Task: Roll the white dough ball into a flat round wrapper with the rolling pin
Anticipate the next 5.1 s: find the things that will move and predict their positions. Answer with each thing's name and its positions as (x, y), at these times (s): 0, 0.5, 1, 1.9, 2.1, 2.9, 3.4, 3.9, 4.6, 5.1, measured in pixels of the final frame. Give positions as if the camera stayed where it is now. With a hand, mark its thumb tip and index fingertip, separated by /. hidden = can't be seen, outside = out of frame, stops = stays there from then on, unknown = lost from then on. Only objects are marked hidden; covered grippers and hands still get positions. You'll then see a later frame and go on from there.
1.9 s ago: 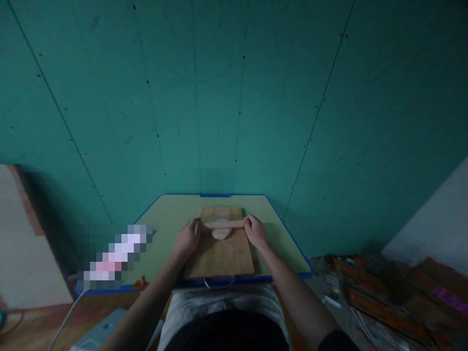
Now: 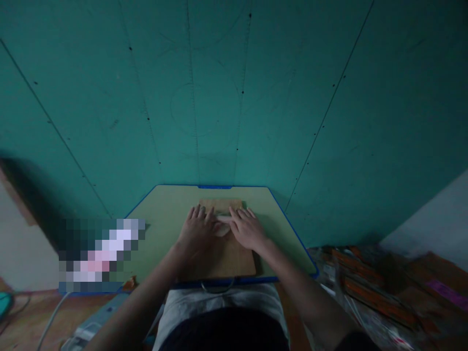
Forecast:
wooden rolling pin: (222, 219) (223, 214) (220, 227) (222, 217) (222, 223) (216, 221) (219, 224) (220, 235) (222, 241) (224, 230)
left hand: (216, 225)/(213, 212) (219, 209)/(215, 204) (210, 242)/(211, 226) (217, 217)/(213, 207) (214, 236)/(212, 219) (217, 217)/(214, 215) (212, 237)/(214, 222) (206, 242)/(209, 235) (202, 243)/(206, 232) (211, 225)/(207, 214)
right hand: (230, 222)/(228, 209) (231, 205)/(232, 208) (231, 239)/(229, 222) (231, 209)/(232, 210) (228, 228)/(231, 220) (211, 238)/(212, 212) (230, 238)/(227, 218) (239, 253)/(228, 236) (242, 252)/(240, 230) (236, 219)/(235, 211)

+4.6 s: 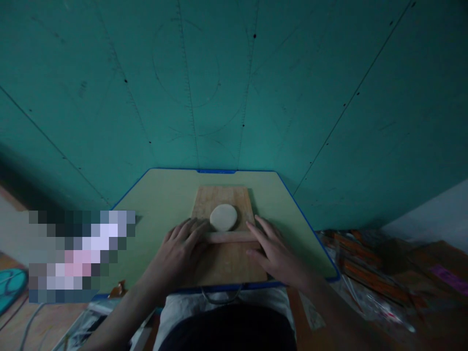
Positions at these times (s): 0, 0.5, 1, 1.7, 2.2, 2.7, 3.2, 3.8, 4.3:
wooden rolling pin: (225, 237) (227, 224) (222, 210) (219, 216) (230, 217) (213, 221) (227, 221) (213, 221) (231, 217)
left hand: (202, 241)/(207, 226) (213, 218)/(208, 204) (204, 204)/(206, 202) (206, 251)/(221, 229) (250, 254)/(257, 252) (218, 263)/(232, 243) (253, 262)/(260, 255) (226, 268)/(236, 261) (261, 260)/(264, 265)
right hand: (248, 250)/(246, 224) (241, 210)/(240, 201) (238, 190)/(236, 193) (218, 192)/(217, 194) (227, 191)/(222, 185) unknown

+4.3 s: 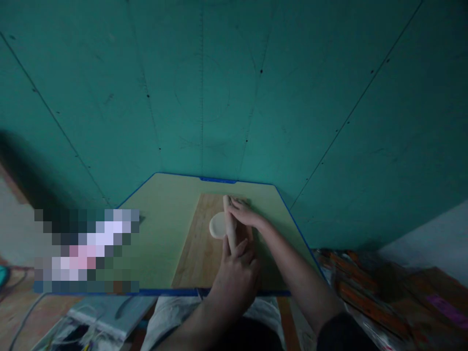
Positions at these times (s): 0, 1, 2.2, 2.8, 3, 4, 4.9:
wooden rolling pin: (230, 224) (231, 230) (235, 231) (197, 229) (211, 233) (219, 226) (213, 228)
left hand: (256, 268)/(258, 272) (249, 269)/(251, 278) (210, 274)/(221, 262) (190, 266)/(199, 251) (181, 270)/(190, 254) (205, 264)/(210, 251) (205, 263)/(206, 244)
right hand: (226, 206)/(225, 197) (223, 206)/(226, 194) (227, 210)/(228, 199) (180, 220)/(186, 212) (189, 220)/(194, 213) (207, 210)/(209, 200) (201, 207)/(205, 202)

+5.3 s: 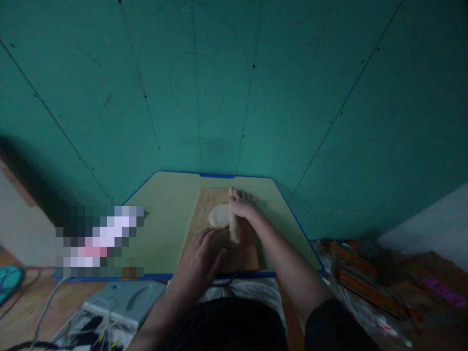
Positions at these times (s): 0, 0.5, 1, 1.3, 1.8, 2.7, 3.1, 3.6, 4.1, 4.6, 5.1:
wooden rolling pin: (233, 215) (218, 217) (237, 219) (239, 221) (230, 220) (233, 222) (237, 233) (229, 232) (219, 211) (232, 221) (218, 217)
left hand: (222, 248)/(222, 230) (218, 242)/(215, 227) (236, 242)/(246, 227) (223, 242)/(242, 233) (212, 230)/(219, 223) (221, 248)/(227, 227) (217, 257)/(229, 239) (200, 258)/(223, 242) (209, 225)/(218, 214) (228, 237)/(232, 220) (213, 233)/(220, 215)
right hand: (230, 195)/(234, 188) (205, 203)/(206, 199) (235, 202)/(237, 191) (240, 197)/(235, 197) (243, 198)/(245, 207) (246, 212)/(242, 201) (253, 229)/(250, 211) (242, 216)/(243, 216) (223, 190)/(222, 192) (237, 199)/(234, 192) (221, 195)/(220, 191)

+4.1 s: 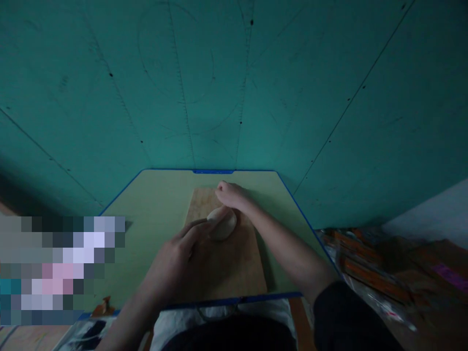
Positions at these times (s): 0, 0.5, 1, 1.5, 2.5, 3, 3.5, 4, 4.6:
wooden rolling pin: (214, 219) (230, 230) (213, 227) (232, 227) (226, 232) (214, 229) (219, 229) (223, 229) (219, 217)
left hand: (201, 242)/(212, 227) (226, 254)/(230, 232) (207, 251)/(215, 227) (216, 263)/(233, 239) (217, 255)/(218, 232) (200, 249)/(202, 225) (204, 234)/(205, 216) (205, 231)/(207, 216) (206, 197)/(207, 200)
right hand: (218, 193)/(218, 194) (235, 202)/(232, 193) (216, 199)/(216, 192) (238, 204)/(234, 195) (241, 206)/(236, 200) (223, 202)/(220, 194) (235, 208)/(232, 200) (237, 220)/(234, 206) (233, 213)/(235, 199)

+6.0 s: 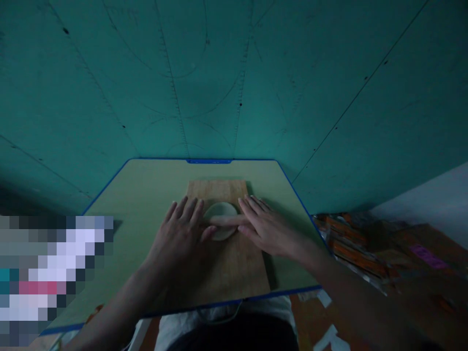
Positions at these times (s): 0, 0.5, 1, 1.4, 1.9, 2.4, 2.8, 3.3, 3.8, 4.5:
wooden rolling pin: (222, 221) (221, 216) (221, 227) (210, 223) (221, 226) (219, 222) (225, 225) (223, 225) (223, 210) (223, 220)
left hand: (213, 228)/(203, 204) (216, 218)/(203, 199) (222, 259)/(213, 224) (201, 244)/(198, 217) (218, 243)/(207, 218) (209, 226)/(199, 206) (216, 235)/(206, 211) (216, 231)/(204, 201) (214, 196)/(209, 183) (218, 203)/(217, 187)
right hand: (237, 226)/(237, 201) (236, 203)/(234, 192) (220, 197)/(219, 185) (215, 196)/(211, 188) (233, 207)/(230, 194) (231, 213)/(231, 197) (240, 229)/(240, 202) (236, 235)/(239, 205) (233, 214)/(236, 190) (233, 250)/(229, 205)

